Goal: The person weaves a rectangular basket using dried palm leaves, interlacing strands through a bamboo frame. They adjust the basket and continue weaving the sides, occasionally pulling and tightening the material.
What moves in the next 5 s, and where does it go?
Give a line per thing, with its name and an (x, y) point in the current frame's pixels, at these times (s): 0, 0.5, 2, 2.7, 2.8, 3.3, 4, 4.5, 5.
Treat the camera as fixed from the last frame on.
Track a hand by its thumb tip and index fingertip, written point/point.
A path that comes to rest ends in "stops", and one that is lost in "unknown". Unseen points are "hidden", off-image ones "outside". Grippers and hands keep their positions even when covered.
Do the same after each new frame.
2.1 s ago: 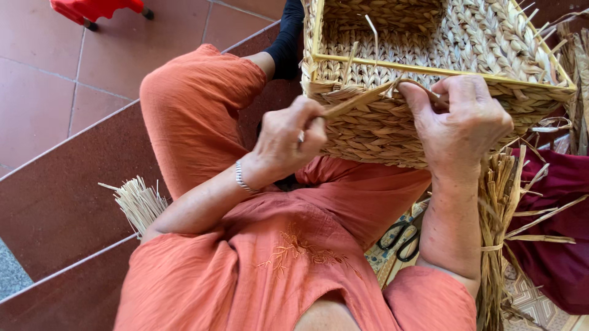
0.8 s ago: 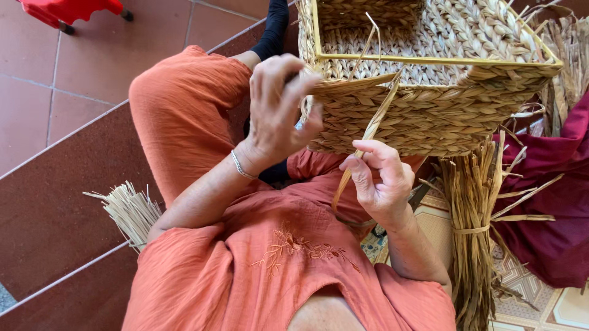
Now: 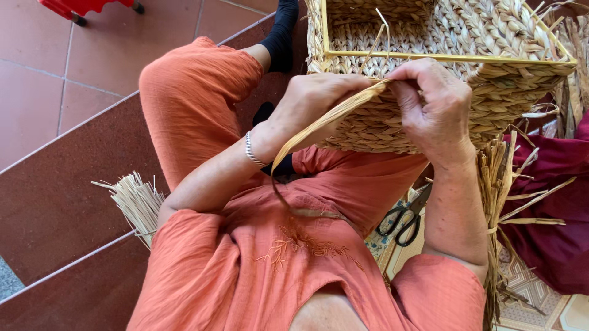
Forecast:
rectangular woven basket: (428, 69) (429, 66) (437, 67) (417, 104) (416, 106) (446, 99) (454, 56) (458, 52) (454, 56)
dried palm leaf strand: (276, 165) (296, 154) (217, 150) (222, 171) (223, 171) (248, 164) (184, 92) (208, 75) (209, 80)
dried palm leaf strand: hidden hidden hidden hidden hidden hidden (194, 101) (265, 73) (264, 83)
left hand: (358, 98)/(367, 66) (376, 98)/(373, 88) (333, 51)/(326, 44) (321, 106)/(324, 100) (321, 106)/(322, 101) (358, 156)/(364, 140) outside (390, 88)/(394, 67) (351, 117)/(349, 90)
right hand: (390, 77)/(394, 75) (398, 71)/(408, 71) (466, 62)/(462, 60) (501, 190)/(503, 186) (494, 190)/(496, 187) (448, 170)/(463, 177) (417, 65)/(425, 59) (409, 90)/(418, 91) (406, 62)/(415, 60)

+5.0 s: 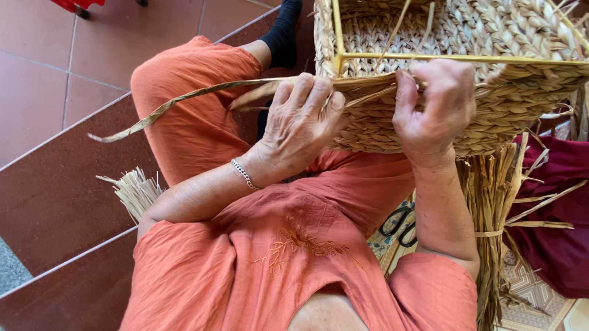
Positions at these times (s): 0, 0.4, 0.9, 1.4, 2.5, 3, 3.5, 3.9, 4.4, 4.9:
rectangular woven basket: (442, 69) (438, 63) (432, 68) (431, 73) (403, 122) (451, 101) (433, 72) (438, 63) (439, 66) (424, 68)
dried palm leaf strand: (212, 89) (198, 87) (191, 102) (202, 106) (226, 132) (246, 110) (216, 109) (195, 119) (208, 122) (278, 133)
dried palm leaf strand: (262, 92) (241, 107) (357, 137) (346, 116) (373, 131) (373, 131) (356, 120) hidden hidden hidden
dried palm leaf strand: hidden hidden hidden hidden (469, 190) (377, 174) (212, 93) (205, 49) (208, 44) (226, 44)
left hand: (345, 122)/(343, 98) (350, 76)/(361, 28) (359, 123)/(363, 110) (339, 87)/(328, 83) (319, 94)/(308, 90) (343, 158)/(351, 141) (70, 55)/(45, 35) (377, 103)/(380, 84) (357, 137)/(354, 100) (250, 157)/(244, 143)
right hand: (398, 72)/(407, 70) (393, 80)/(390, 76) (382, 77)/(381, 76) (381, 65)/(386, 76) (478, 192)/(477, 196) (353, 161)/(358, 152) (401, 91)/(410, 78) (396, 105)/(406, 106) (401, 81)/(430, 72) (393, 90)/(382, 81)

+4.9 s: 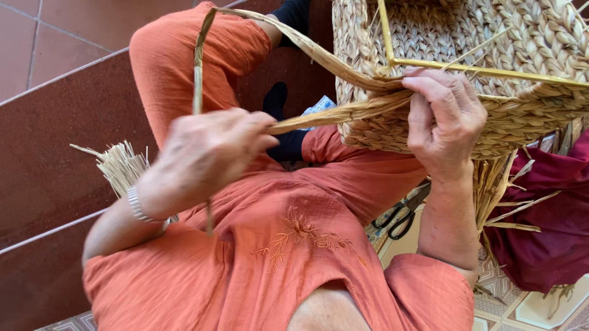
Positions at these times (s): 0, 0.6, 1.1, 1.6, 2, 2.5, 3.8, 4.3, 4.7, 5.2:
rectangular woven basket: (456, 74) (458, 72) (466, 64) (468, 58) (462, 48) (459, 46) (459, 53) (459, 67) stops
dried palm leaf strand: (304, 120) (290, 136) hidden hidden hidden hidden hidden hidden hidden hidden
dried palm leaf strand: (235, 13) (199, 31) (188, 31) (183, 31) (171, 35) (158, 54) (221, 57) (221, 57) (219, 58) (220, 63)
left hand: (269, 142)/(263, 126) (234, 149)/(241, 145) (370, 127)/(395, 107) (366, 124)/(397, 89) (352, 80)/(378, 64) (383, 66)/(408, 48) outside outside (381, 72)/(363, 61) (360, 80)/(356, 73)
right hand: (416, 89)/(410, 80) (399, 93)/(408, 98) (396, 103)/(402, 107) (396, 107)/(395, 107) (392, 109)/(393, 107) (397, 111)/(393, 107) (415, 94)/(430, 87) (469, 87)/(472, 80) (398, 60)/(403, 55) (410, 64)/(420, 73)

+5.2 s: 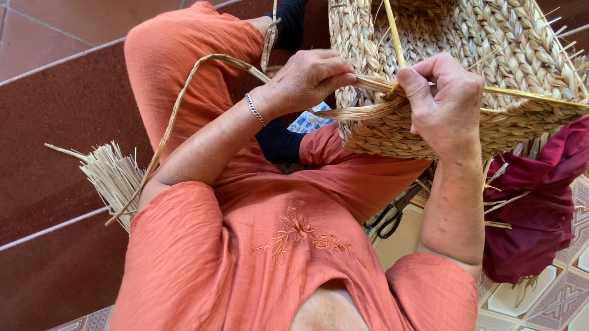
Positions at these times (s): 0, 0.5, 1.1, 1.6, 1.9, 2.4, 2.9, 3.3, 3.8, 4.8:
rectangular woven basket: (449, 75) (447, 77) (454, 69) (460, 12) (390, 16) (335, 51) (303, 42) (302, 31) (304, 28) (318, 35)
dried palm leaf strand: (221, 57) (225, 41) (224, 3) outside outside (304, 10) (302, 18) (310, 18) (307, 18) (285, 45)
left hand: (355, 82)/(350, 75) (351, 112)/(338, 105) (362, 43)/(356, 13) outside outside (222, 39)/outside (268, 76)/(270, 65) (381, 81)/(406, 62) (416, 95)/(428, 84) (357, 45)/(361, 42)
right hand: (402, 69)/(410, 78) (399, 73)/(402, 79) (392, 74)/(402, 76) outside (553, 10)/(569, 1) (469, 60)/(480, 54) (450, 57)/(459, 56) (446, 63)/(451, 67) (441, 56)/(440, 60) (476, 114)/(475, 113)

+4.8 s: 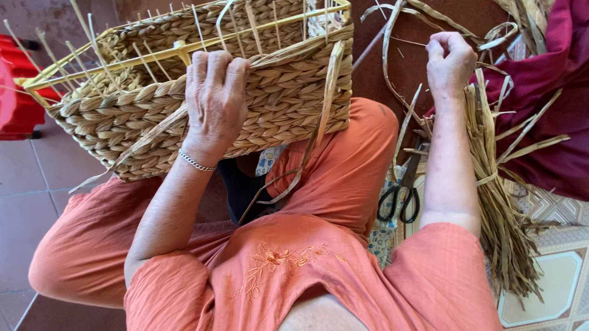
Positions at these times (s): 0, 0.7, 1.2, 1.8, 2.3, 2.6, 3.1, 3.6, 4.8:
rectangular woven basket: (202, 87) (200, 80) (200, 82) (203, 80) (205, 76) (201, 78) (199, 77) (200, 76) (209, 82)
dried palm leaf strand: (184, 112) (193, 107) (201, 87) (182, 108) (203, 84) (199, 86) (186, 96) (199, 102) (192, 125)
dried palm leaf strand: (387, 46) (395, 23) (267, 73) (187, 77) (210, 69) (208, 73) (203, 86) (211, 95) (215, 118)
left hand: (243, 69)/(241, 66) (270, 64)/(262, 52) (153, 48)/(190, 47) (271, 44)/(273, 37) (334, 38)/(335, 21) (329, 98)/(347, 79) (282, 30)/(281, 7) (314, 36)/(313, 35) (278, 106)/(258, 68)
right hand: (433, 31)/(432, 31) (386, 27)/(393, 26) (364, 37)/(363, 41) (341, 10)/(350, 14) (343, 19)/(353, 17) (341, 6)/outside (330, 26)/(325, 18) (333, 12)/(329, 7) (314, 8)/(309, 10)

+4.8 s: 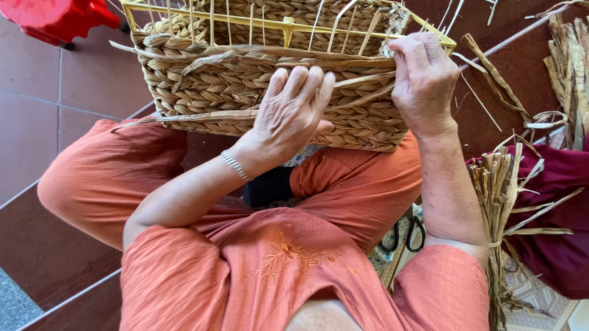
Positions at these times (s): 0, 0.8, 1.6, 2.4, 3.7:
left hand: (328, 121)/(327, 80) (378, 44)/(379, 35) (300, 84)/(309, 77) (312, 55)/(312, 44) (293, 65)/(280, 61)
right hand: (397, 43)/(393, 43) (407, 59)/(401, 55) (390, 47)/(389, 58) (368, 53)/(369, 50) (369, 40)/(371, 48)

